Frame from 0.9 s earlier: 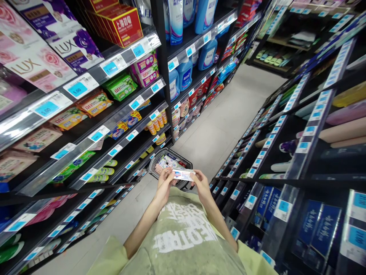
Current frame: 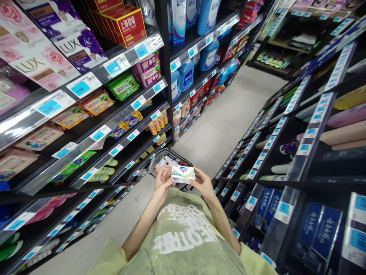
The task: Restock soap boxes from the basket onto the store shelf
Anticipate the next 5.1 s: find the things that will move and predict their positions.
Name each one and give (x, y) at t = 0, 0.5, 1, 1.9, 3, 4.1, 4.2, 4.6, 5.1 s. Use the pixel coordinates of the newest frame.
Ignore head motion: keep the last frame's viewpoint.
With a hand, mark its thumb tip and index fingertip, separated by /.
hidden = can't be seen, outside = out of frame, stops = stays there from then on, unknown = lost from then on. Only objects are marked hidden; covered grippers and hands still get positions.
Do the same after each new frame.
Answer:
white and green soap box: (183, 174) (184, 174) (182, 171) (182, 173) (183, 175) (188, 177) (190, 174) (186, 171) (183, 176)
left hand: (174, 177)/(168, 166) (176, 179)/(169, 166) (174, 172)/(171, 169) (171, 171)/(169, 170) (174, 177)/(167, 169) (185, 191)/(180, 168) (188, 194)/(184, 171) (181, 178)/(178, 170) (174, 174)/(176, 177)
right hand: (189, 180)/(191, 168) (189, 183)/(192, 168) (187, 180)/(192, 165) (187, 179)/(192, 167) (190, 181)/(195, 169) (189, 185)/(187, 172) (189, 181)/(189, 170) (188, 177)/(188, 170) (192, 173)/(190, 173)

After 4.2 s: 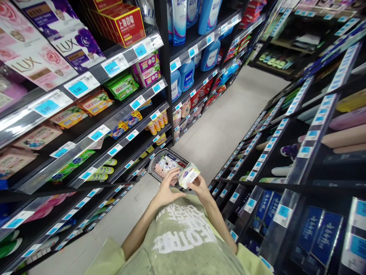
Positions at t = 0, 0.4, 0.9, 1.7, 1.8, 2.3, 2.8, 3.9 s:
white and green soap box: (189, 176) (185, 172) (181, 177) stops
left hand: (186, 195)/(182, 172) (179, 179)/(177, 171) (173, 175)/(174, 178) (172, 173)/(174, 171) (173, 173)/(174, 172) (173, 174)/(176, 174) (172, 173)/(173, 170) (173, 172)/(174, 169)
right hand: (187, 183)/(188, 171) (186, 179)/(187, 171) (190, 175)/(189, 174) stops

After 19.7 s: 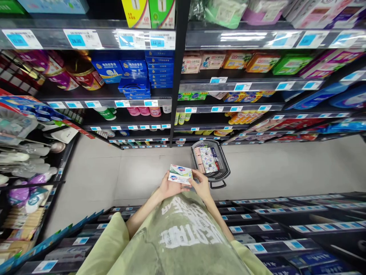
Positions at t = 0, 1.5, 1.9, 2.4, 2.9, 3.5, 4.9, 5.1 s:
white and green soap box: (180, 174) (179, 174) (178, 174) (178, 174) (179, 172) (182, 172) (192, 168) (194, 168)
left hand: (169, 169)/(188, 174) (169, 166)/(184, 167) (169, 166)/(184, 166) (168, 167)/(182, 167) (168, 166)/(184, 169) (171, 169)/(186, 174) (181, 187)/(188, 169) (182, 185)/(189, 169)
right hand: (188, 178)/(188, 171) (185, 183)/(189, 172) (185, 183)/(188, 172) (185, 183)/(187, 172) (184, 182)/(190, 168) (188, 181)/(193, 170) (202, 174)/(190, 176) (203, 173)/(191, 177)

